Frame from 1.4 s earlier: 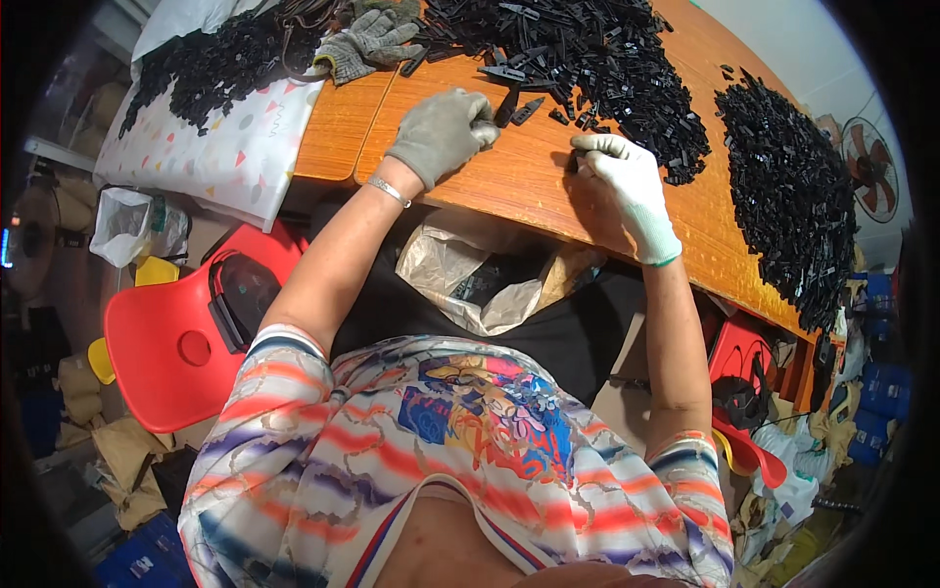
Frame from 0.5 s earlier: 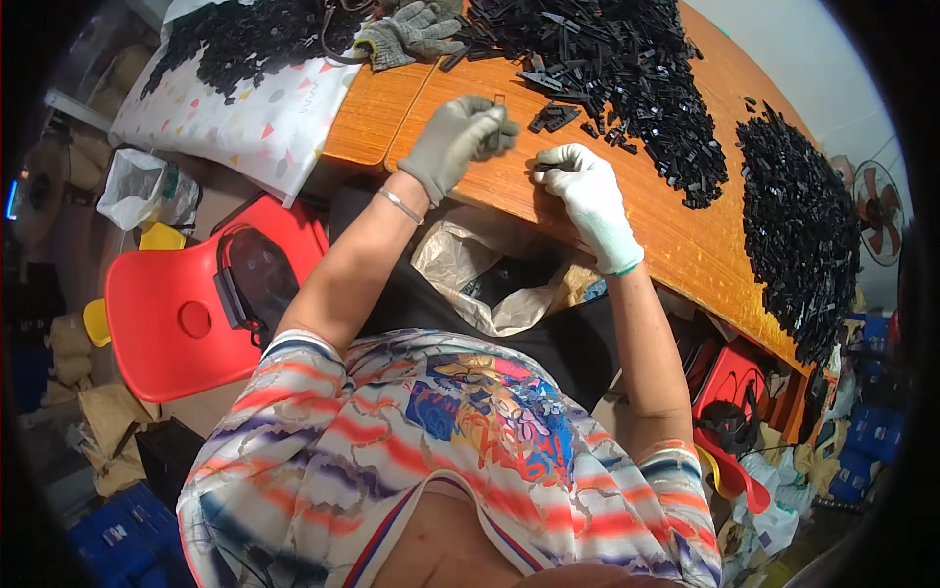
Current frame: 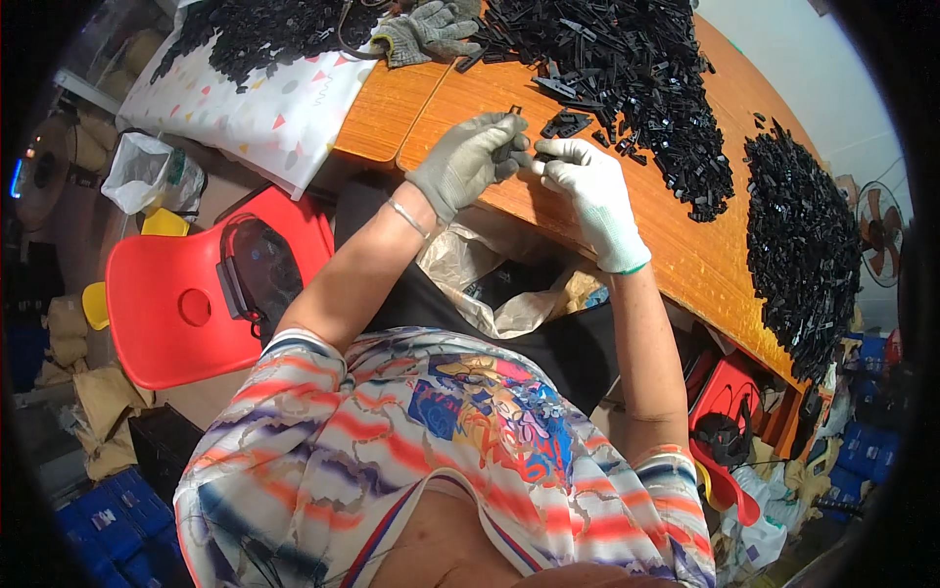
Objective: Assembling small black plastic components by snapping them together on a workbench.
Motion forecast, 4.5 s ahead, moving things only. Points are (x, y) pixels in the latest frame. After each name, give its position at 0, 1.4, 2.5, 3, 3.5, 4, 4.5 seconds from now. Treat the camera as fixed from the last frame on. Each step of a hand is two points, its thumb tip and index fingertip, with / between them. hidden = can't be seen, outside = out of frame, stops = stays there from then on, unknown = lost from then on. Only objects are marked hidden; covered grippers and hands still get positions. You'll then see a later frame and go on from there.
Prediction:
black plastic clip body: (513, 118) (541, 139) (544, 153) (554, 159) hidden hidden hidden
black plastic clip body: (555, 125) (555, 125) (555, 125) (555, 125) (555, 125) (559, 116) (562, 107)
small black plastic insert: (533, 156) (552, 134) hidden hidden hidden hidden hidden
small black plastic insert: hidden hidden hidden hidden (609, 182) (613, 174) (613, 148)
left hand: (507, 118)/(523, 123) (527, 139)/(543, 147) (538, 145)/(543, 165) (540, 155)/(549, 154) (491, 242)/(506, 214) (569, 114)/(564, 104) (550, 101)/(569, 100)
right hand: (551, 168)/(542, 148) (560, 136)/(558, 126) (542, 159)/(549, 155) (585, 158)/(558, 159) (510, 241)/(507, 233) (600, 176)/(611, 180) (609, 152)/(612, 163)

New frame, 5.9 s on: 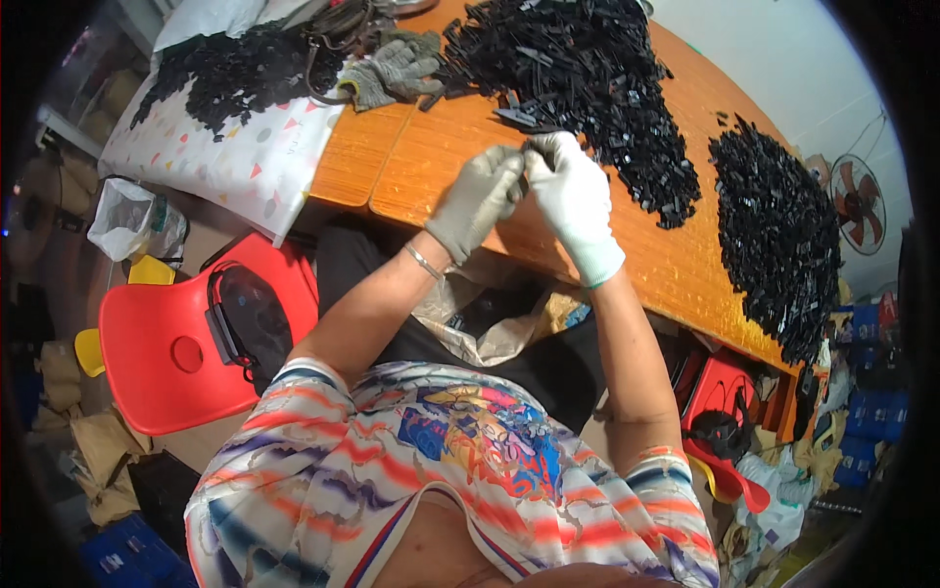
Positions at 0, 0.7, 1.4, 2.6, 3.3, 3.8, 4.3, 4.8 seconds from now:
black plastic clip body: (524, 150) (520, 152) (528, 191) hidden hidden hidden hidden hidden
left hand: (520, 154)/(526, 169) (514, 147)/(523, 169) (514, 195)/(535, 191) (511, 155)/(504, 148) (509, 153)/(502, 147) (518, 149)/(523, 161) (519, 150)/(525, 159) (522, 156)/(527, 164)
right hand: (532, 150)/(537, 144) (524, 156)/(532, 155) (527, 197)/(520, 204) (557, 170)/(552, 168) (550, 177)/(542, 172) (551, 147)/(550, 134) (541, 149)/(544, 139) (533, 154)/(533, 148)

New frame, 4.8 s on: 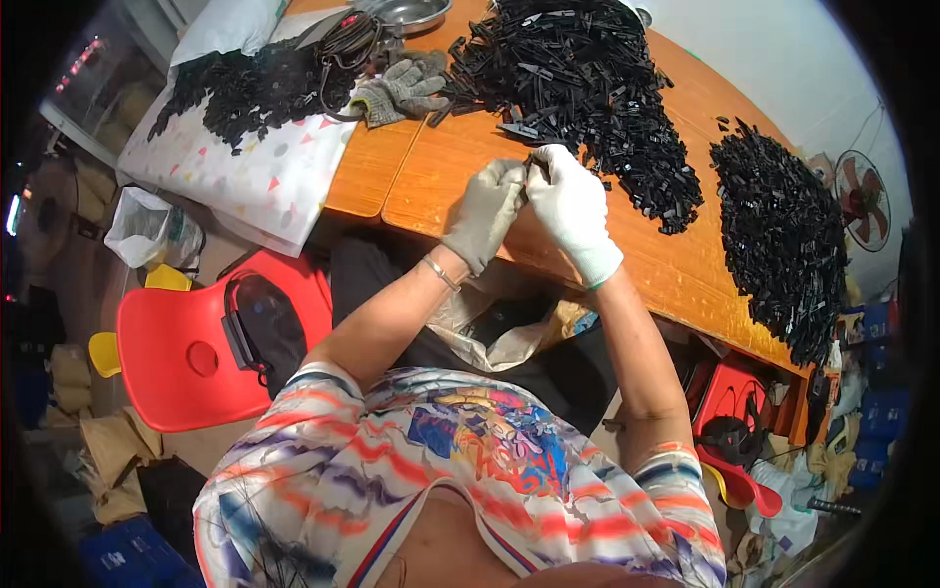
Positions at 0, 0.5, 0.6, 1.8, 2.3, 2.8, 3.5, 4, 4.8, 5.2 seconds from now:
black plastic clip body: (529, 165) (524, 162) (522, 166) (529, 175) (529, 173) (529, 171) (524, 226) hidden hidden hidden
small black plastic insert: hidden hidden hidden hidden hidden hidden hidden (596, 181) (591, 181) (562, 169)
left hand: (523, 167)/(529, 174) (517, 163)/(524, 167) (516, 165)/(523, 171) (524, 170)/(526, 189) (524, 170)/(529, 190) (515, 165)/(519, 184) (513, 216)/(523, 238) (500, 217)/(494, 203) (534, 178)/(533, 161) (537, 180)/(542, 182)
right hand: (534, 164)/(534, 159) (526, 170)/(533, 162) (525, 172)/(532, 166) (534, 178)/(540, 179) (530, 183)/(542, 183) (543, 161)/(544, 158) (525, 202)/(528, 215) (603, 188)/(604, 184) (599, 175)/(589, 184) (571, 171)/(562, 164)

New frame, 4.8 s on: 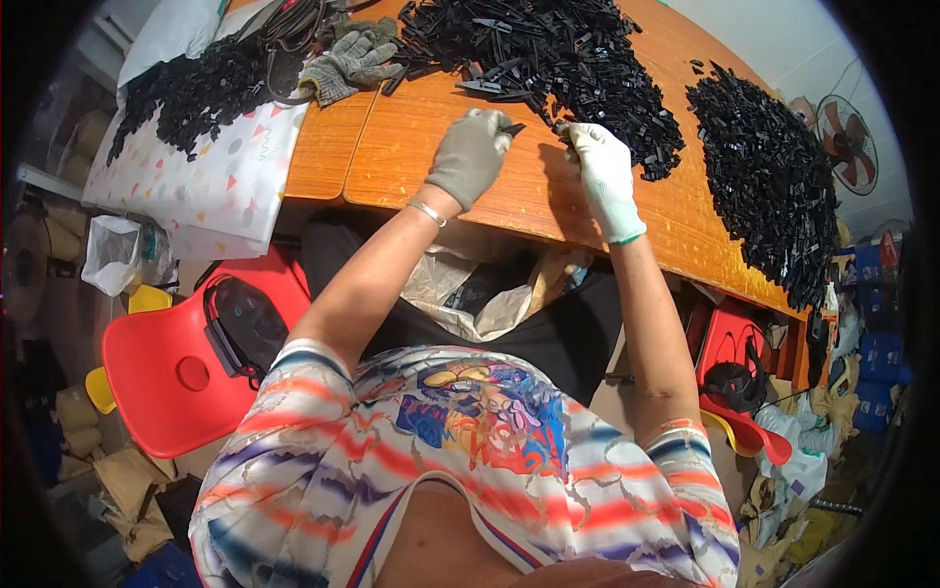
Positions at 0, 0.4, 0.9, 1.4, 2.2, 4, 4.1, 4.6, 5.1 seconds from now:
black plastic clip body: (511, 129) (510, 132) (513, 132) (513, 144) (525, 145) hidden hidden hidden hidden
small black plastic insert: (564, 132) (531, 122) (521, 123) hidden hidden hidden hidden hidden hidden
left hand: (503, 135)/(500, 118) (505, 137)/(512, 138) (507, 139)/(517, 143) (505, 149)/(512, 156) (515, 150)/(519, 157) (474, 100)/(477, 87) (475, 102)/(478, 89) (494, 108)/(498, 103) (481, 109)/(499, 113)
right hand: (572, 125)/(562, 136) (541, 123)/(531, 117) (529, 122)/(522, 116) (517, 147)/(523, 139) (550, 134)/(541, 140) (535, 102)/(533, 101) (528, 101)/(527, 98) (510, 116)/(506, 109) (514, 108)/(514, 95)

